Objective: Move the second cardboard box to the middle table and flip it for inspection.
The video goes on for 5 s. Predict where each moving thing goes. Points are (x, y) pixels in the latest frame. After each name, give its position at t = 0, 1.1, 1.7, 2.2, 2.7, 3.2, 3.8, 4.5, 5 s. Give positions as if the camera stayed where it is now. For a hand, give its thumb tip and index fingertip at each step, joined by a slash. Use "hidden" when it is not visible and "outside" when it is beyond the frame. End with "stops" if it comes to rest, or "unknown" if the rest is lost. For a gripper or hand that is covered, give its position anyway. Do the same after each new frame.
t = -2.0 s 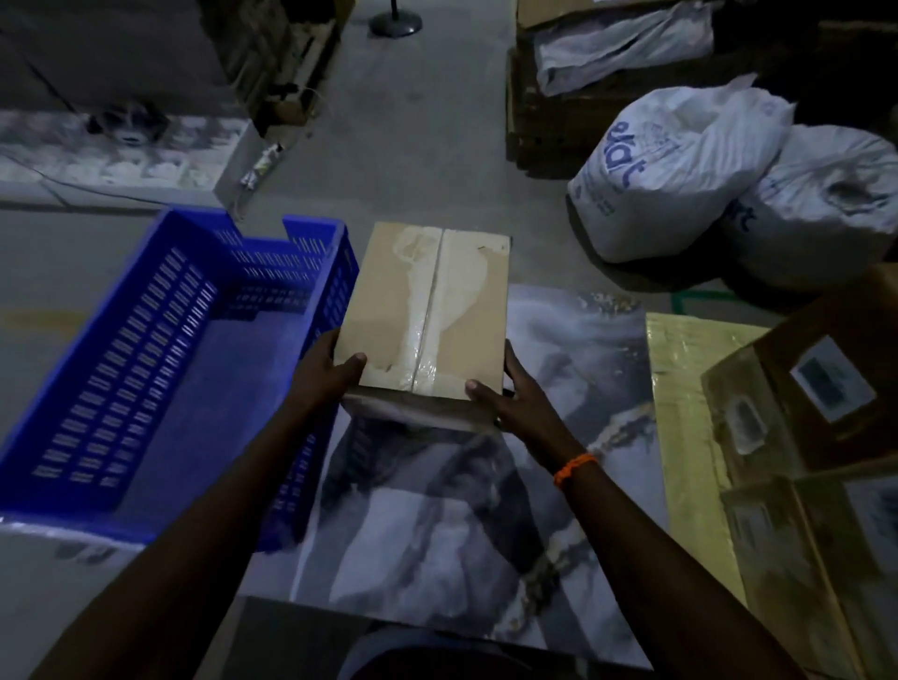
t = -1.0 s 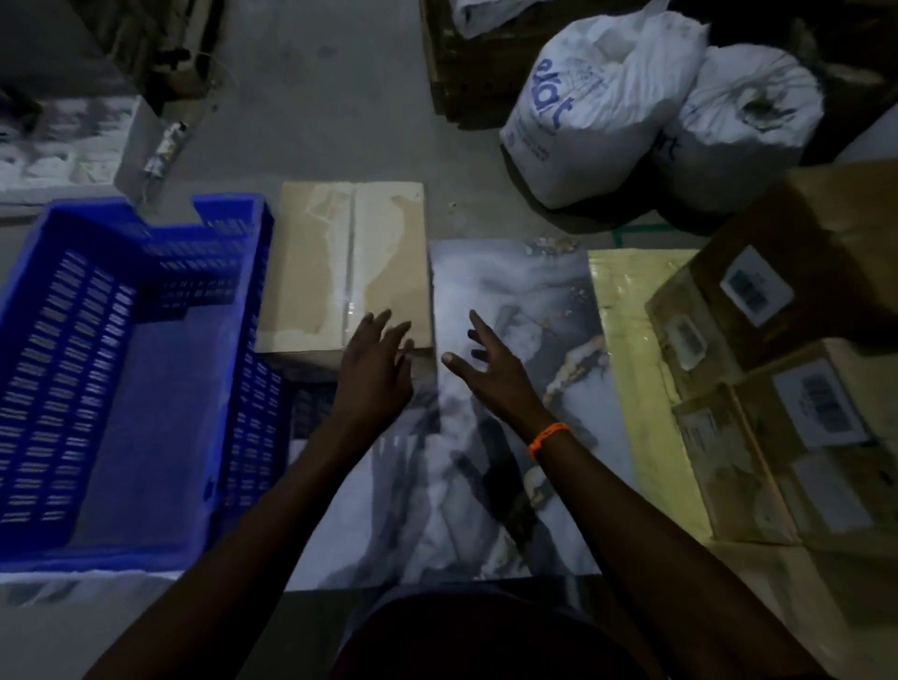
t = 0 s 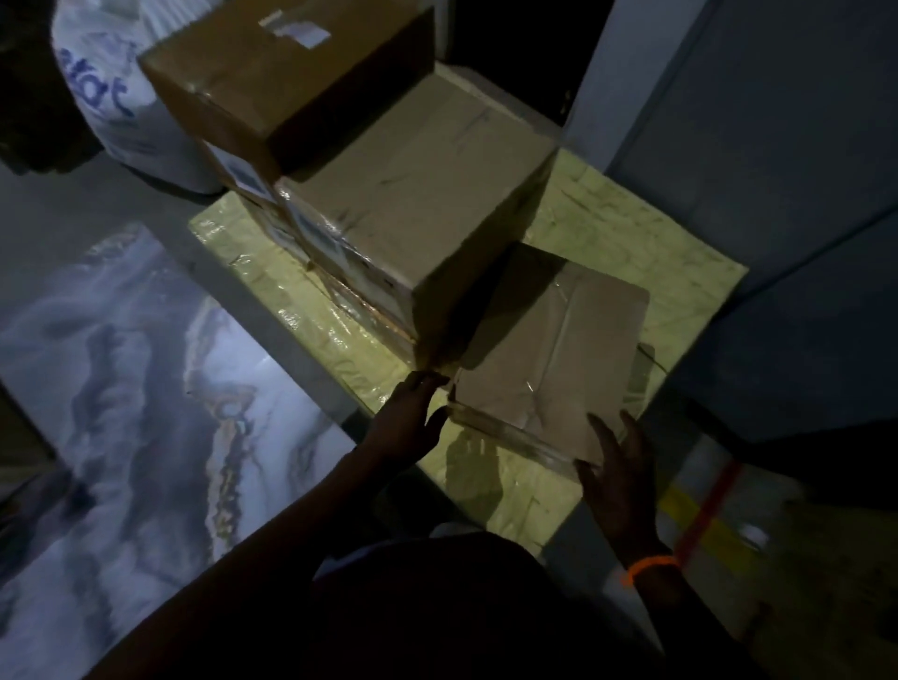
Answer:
PICO cardboard box with barcode label: (550, 358) (457, 463) (230, 450) (230, 461) (241, 456) (175, 408) (168, 414) (177, 403) (236, 460)
left hand: (447, 410)/(444, 384) (307, 652)/(308, 605) outside (103, 674)/(79, 660) (54, 567)/(38, 550) outside outside outside (56, 663)/(54, 635)
right hand: (581, 466)/(592, 420) (508, 651)/(526, 607) (254, 545)/(252, 475) (241, 479)/(240, 421) (183, 433)/(189, 400) (118, 347)/(119, 354) (147, 390)/(165, 395) (126, 377)/(123, 372) (232, 504)/(227, 472)

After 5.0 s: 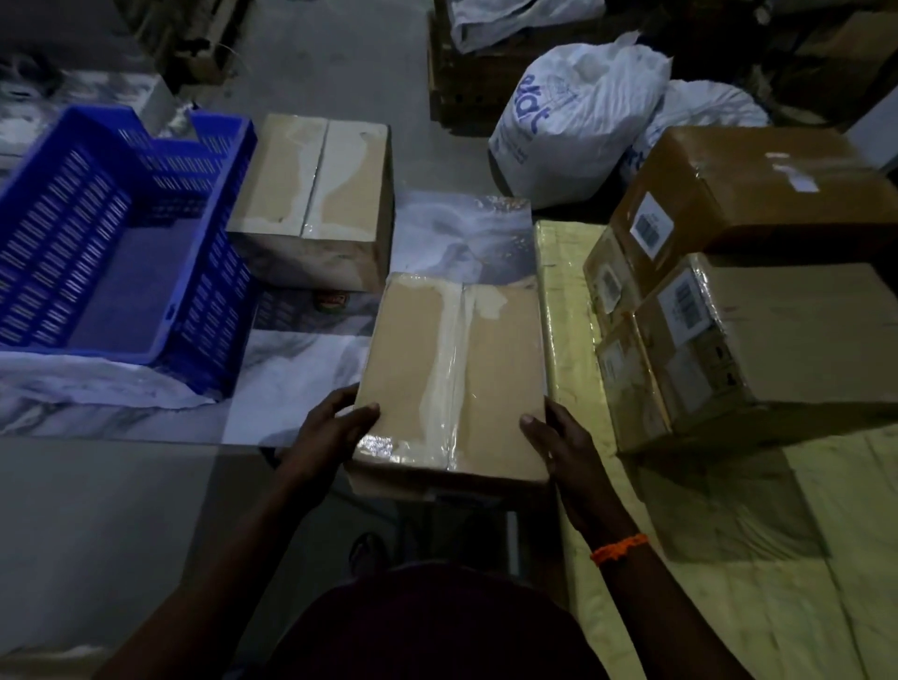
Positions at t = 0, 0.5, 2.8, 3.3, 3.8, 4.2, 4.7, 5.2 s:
PICO cardboard box with barcode label: (453, 386) (458, 398) (466, 326) (389, 315) (377, 326) (427, 358) (425, 360) (436, 367)
left hand: (374, 407)/(376, 391) (377, 416)/(379, 407) (362, 335)/(367, 332) (250, 349)/(239, 324) (245, 336)/(258, 313) (320, 390)/(329, 374) (299, 330)/(314, 331) (297, 336)/(310, 332)

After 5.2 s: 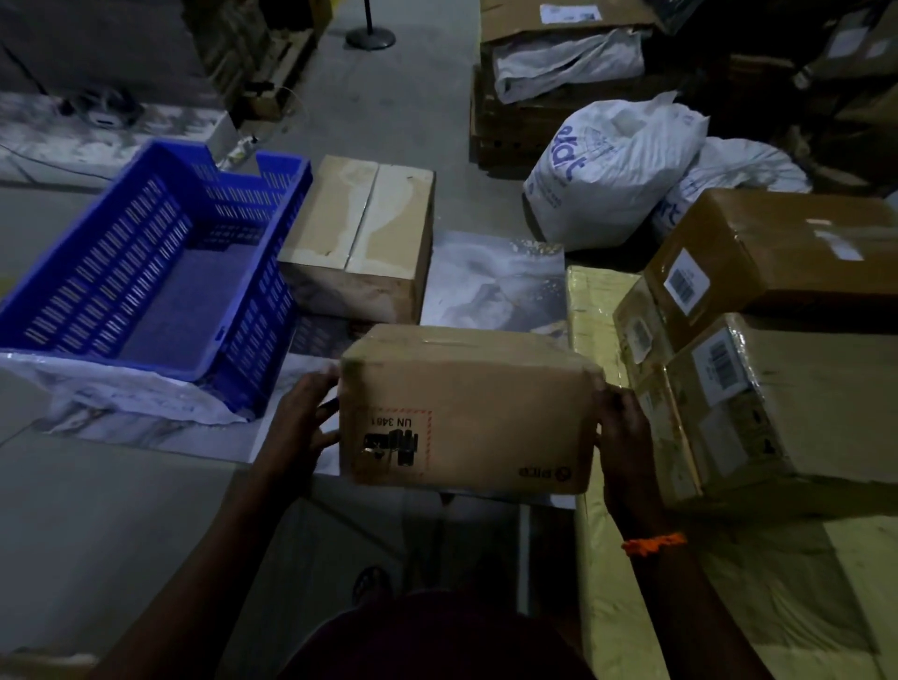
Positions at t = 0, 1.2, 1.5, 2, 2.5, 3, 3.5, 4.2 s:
PICO cardboard box with barcode label: (467, 409) (464, 435) (470, 428) (482, 374) stops
left hand: (338, 368)/(349, 364) (387, 395)/(389, 375) (393, 366)/(384, 349) (379, 364)/(374, 348) (404, 381)/(398, 338) (457, 378)/(458, 349) (441, 420)/(439, 375) (406, 352)/(389, 320)
right hand: (602, 374)/(587, 384) (553, 395)/(555, 392) (568, 366)/(562, 372) (598, 387)/(599, 384) (535, 394)/(561, 355) (477, 374)/(489, 339) (498, 418)/(512, 375) (550, 360)/(582, 334)

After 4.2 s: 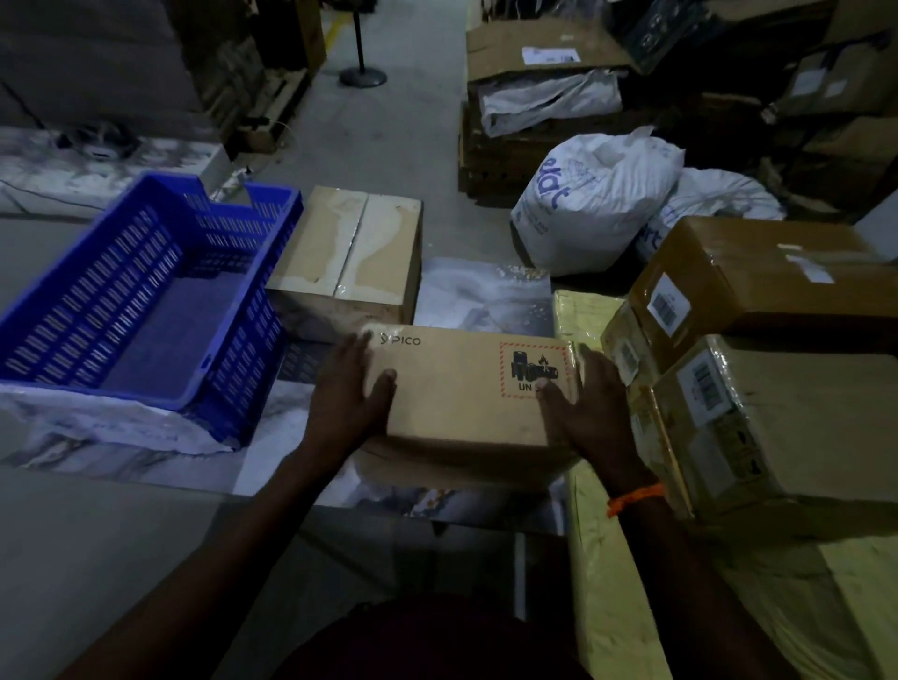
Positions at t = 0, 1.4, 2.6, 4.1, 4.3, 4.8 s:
PICO cardboard box with barcode label: (470, 402) (461, 430) (459, 432) (463, 410) stops
left hand: (392, 377)/(376, 345) (436, 433)/(426, 395) (391, 433)/(376, 398) (411, 404)/(408, 368) (448, 418)/(441, 381) (439, 451)/(427, 402)
right hand: (536, 383)/(567, 357) (467, 422)/(496, 384) (529, 431)/(557, 399) (487, 409)/(511, 366) (466, 406)/(483, 363) (478, 439)/(494, 399)

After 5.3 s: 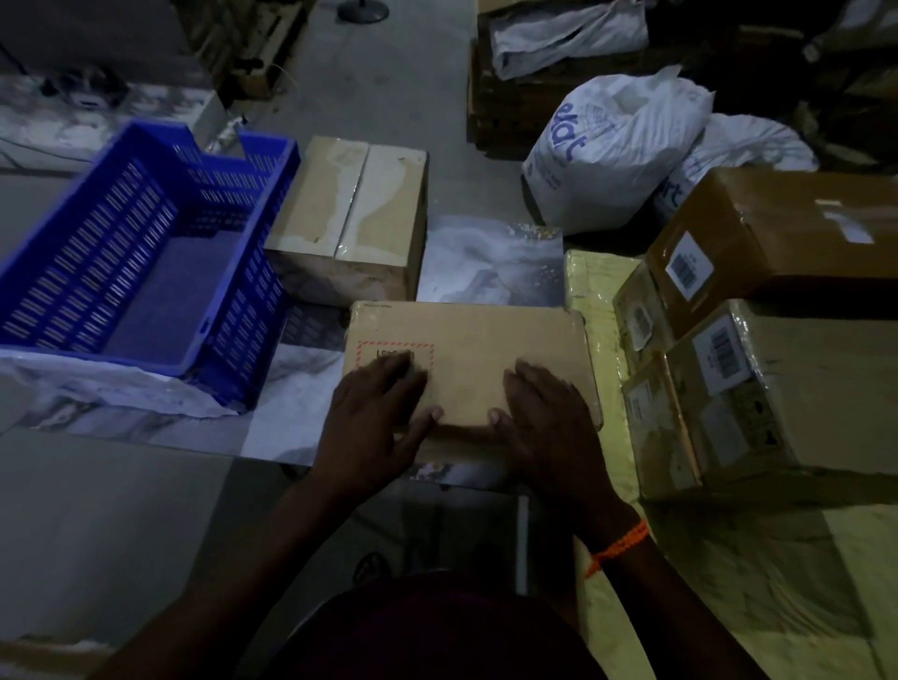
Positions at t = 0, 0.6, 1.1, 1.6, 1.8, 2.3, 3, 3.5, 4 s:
PICO cardboard box with barcode label: (470, 377) (472, 369) (466, 393) (467, 396) (467, 396) (467, 396) (464, 397) (417, 374) (366, 374)
left hand: (433, 406)/(421, 370) (384, 349)/(355, 316) (366, 432)/(358, 412) (445, 398)/(430, 358) (443, 397)/(430, 357) (432, 476)/(428, 431) (440, 483)/(415, 416) (351, 456)/(331, 396) (321, 434)/(285, 396)
right hand: (499, 409)/(513, 371) (588, 329)/(587, 340) (553, 431)/(572, 414) (482, 387)/(513, 347) (489, 384)/(513, 350) (497, 462)/(497, 430) (545, 423)/(561, 405) (489, 329)/(511, 267) (439, 349)/(482, 346)

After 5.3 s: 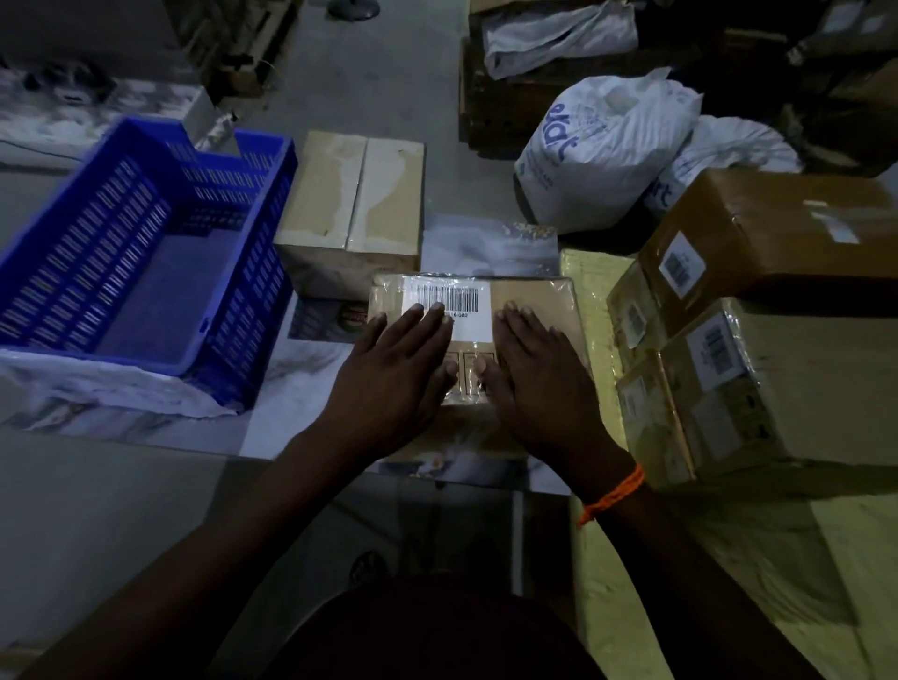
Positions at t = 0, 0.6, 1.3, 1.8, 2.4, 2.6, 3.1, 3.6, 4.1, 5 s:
PICO cardboard box with barcode label: (474, 362) (474, 362) (503, 376) (498, 389) (488, 404) (487, 401) (509, 364) (497, 345) stops
left hand: (448, 365)/(442, 325) (453, 410)/(456, 368) (380, 286)/(405, 299) (407, 440)/(418, 394) (433, 359)/(420, 341) (438, 355)/(433, 342) (429, 284)/(422, 294) (410, 343)/(393, 325) (475, 327)/(463, 293) (453, 375)/(457, 336)
right hand: (483, 356)/(499, 313) (506, 401)/(506, 368) (648, 299)/(596, 315) (562, 447)/(579, 408) (544, 364)/(559, 359) (545, 352)/(550, 347) (616, 300)/(606, 298) (590, 355)/(603, 345) (520, 319)/(540, 284) (534, 382)/(549, 329)

